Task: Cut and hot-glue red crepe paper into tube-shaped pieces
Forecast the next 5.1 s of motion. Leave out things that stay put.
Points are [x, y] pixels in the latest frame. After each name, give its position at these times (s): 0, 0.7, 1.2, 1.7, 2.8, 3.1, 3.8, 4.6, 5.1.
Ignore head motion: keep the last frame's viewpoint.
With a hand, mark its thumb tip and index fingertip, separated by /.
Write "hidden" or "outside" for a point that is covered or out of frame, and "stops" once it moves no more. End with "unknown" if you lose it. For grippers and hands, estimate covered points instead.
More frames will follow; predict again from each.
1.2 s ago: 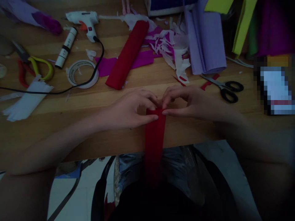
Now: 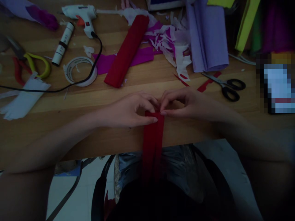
long folded red crepe paper strip: [153, 147] [157, 130] [152, 107] [145, 97] [142, 96] [142, 96] [134, 82] [135, 72] [139, 73]
left hand: [159, 119]/[156, 124] [154, 93]/[155, 99] [133, 68]/[133, 77] [120, 57]/[118, 73] [119, 49]/[116, 68] [119, 47]/[118, 65] [100, 64]/[96, 61] [95, 74]/[95, 75] [96, 79]/[97, 79]
right hand: [162, 115]/[163, 117] [161, 97]/[155, 95] [160, 118]/[150, 104] [159, 109]/[161, 107] [157, 101]/[157, 101] [156, 107]/[158, 98] [165, 88]/[170, 81] [188, 60]/[191, 66] [191, 58]/[190, 65]

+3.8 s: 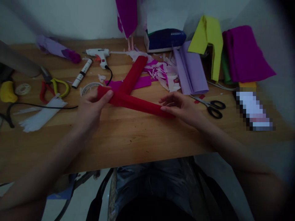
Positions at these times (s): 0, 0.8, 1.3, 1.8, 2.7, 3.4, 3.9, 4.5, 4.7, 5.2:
long folded red crepe paper strip: [137, 104] [138, 97] [140, 97] [145, 96] [142, 97] [142, 96] [145, 100] [142, 97] [140, 94] [116, 116]
left hand: [114, 92]/[111, 89] [108, 98]/[107, 98] [108, 100]/[108, 101] [113, 105]/[110, 106] [112, 105]/[110, 105] [110, 102]/[109, 99] [106, 104]/[102, 103] [106, 101]/[101, 100] [97, 91]/[99, 91] [153, 125]/[149, 116]
right hand: [161, 108]/[164, 103] [175, 90]/[179, 94] [178, 88]/[178, 92] [179, 87]/[179, 91] [177, 88]/[179, 94] [178, 86]/[181, 91] [189, 96]/[186, 100] [179, 87]/[181, 91] [183, 88]/[183, 90] [167, 131]/[168, 132]

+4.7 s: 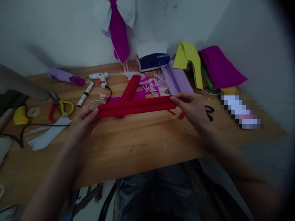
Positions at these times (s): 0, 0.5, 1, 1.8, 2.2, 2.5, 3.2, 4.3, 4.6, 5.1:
long folded red crepe paper strip: [136, 107] [116, 127] [117, 126] [157, 136] [170, 143] [171, 153] [172, 157] [170, 151] [158, 139] [166, 134]
left hand: [99, 108]/[100, 107] [146, 132]/[143, 125] [148, 131]/[148, 128] [174, 157]/[171, 156] [184, 169]/[178, 164] [178, 181]/[175, 182] [175, 183]/[173, 186] [177, 178]/[175, 179] [171, 165]/[168, 163] [172, 165]/[169, 166]
right hand: [170, 98]/[171, 100] [161, 137]/[162, 137] [163, 143]/[165, 143] [192, 133]/[183, 125] [161, 150]/[159, 150] [162, 140]/[164, 137] [174, 120]/[173, 120] [171, 114]/[168, 117] [162, 158]/[157, 147] [164, 150]/[160, 149]

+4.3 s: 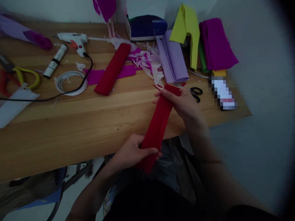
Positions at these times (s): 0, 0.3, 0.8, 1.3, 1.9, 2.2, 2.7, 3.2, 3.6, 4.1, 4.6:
long folded red crepe paper strip: [158, 128] [147, 116] [156, 111] [157, 117] [159, 128] [158, 124] [160, 111] [159, 115] [159, 116] [160, 120] [161, 122]
left hand: [162, 151]/[160, 152] [157, 140]/[155, 139] [159, 141]/[156, 142] [163, 144]/[160, 143] [163, 152]/[159, 152] [160, 145]/[156, 145] [150, 146]/[150, 146] [158, 147]/[161, 155] [160, 153]/[159, 156] [162, 153]/[169, 150] [156, 163]/[165, 146]
right hand: [162, 88]/[158, 93] [150, 133]/[145, 124] [152, 126]/[148, 126] [159, 119]/[153, 120] [166, 100]/[167, 102] [171, 93]/[171, 97] [173, 84]/[176, 89] [168, 88]/[168, 91] [166, 88]/[167, 90] [162, 91]/[164, 92] [162, 94]/[165, 95]

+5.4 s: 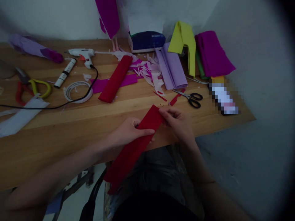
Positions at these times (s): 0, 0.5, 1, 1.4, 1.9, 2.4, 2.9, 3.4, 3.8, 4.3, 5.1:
long folded red crepe paper strip: [134, 147] [123, 145] [121, 142] [124, 144] [123, 146] [121, 146] [120, 150] [120, 153] [118, 156] [128, 143] [140, 136]
black-handled scissors: [189, 97] [191, 98] [187, 133] [165, 137] [161, 136] [163, 134] [160, 135] [158, 136] [159, 134] [176, 100] [174, 101]
small red crepe paper offcut: hidden hidden hidden hidden hidden hidden hidden hidden [151, 119] [149, 130] [149, 101]
left hand: [158, 132]/[154, 137] [146, 135]/[142, 140] [145, 131]/[141, 135] [147, 134]/[143, 136] [147, 133]/[142, 137] [146, 132]/[142, 134] [147, 135]/[144, 136] [148, 139]/[144, 142] [147, 138]/[144, 140] [147, 126]/[145, 128] [131, 140]/[150, 129]
right hand: [160, 109]/[161, 117] [195, 104]/[196, 101] [189, 152]/[184, 144] [164, 149]/[174, 150] [160, 145]/[175, 149] [162, 144]/[179, 147] [158, 144]/[174, 148] [157, 147]/[172, 150] [155, 142]/[173, 147] [179, 104]/[181, 102] [165, 107]/[149, 113]

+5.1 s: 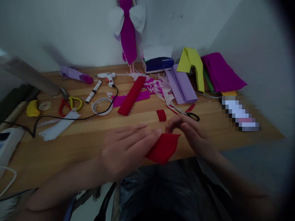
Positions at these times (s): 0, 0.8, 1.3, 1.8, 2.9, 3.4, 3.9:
long folded red crepe paper strip: [158, 146] [146, 129] [139, 131] [150, 135] [136, 142] [133, 142] [132, 140]
left hand: [152, 149]/[167, 141] [139, 131]/[153, 121] [112, 127]/[122, 116] [92, 121]/[95, 111] [140, 127]/[144, 126] [137, 126]/[140, 128] [132, 124]/[133, 119]
right hand: [179, 123]/[164, 126] [173, 132]/[166, 134] [170, 137]/[167, 141] [175, 133]/[177, 137] [149, 121]/[147, 116] [147, 127]/[136, 123] [147, 130]/[145, 134]

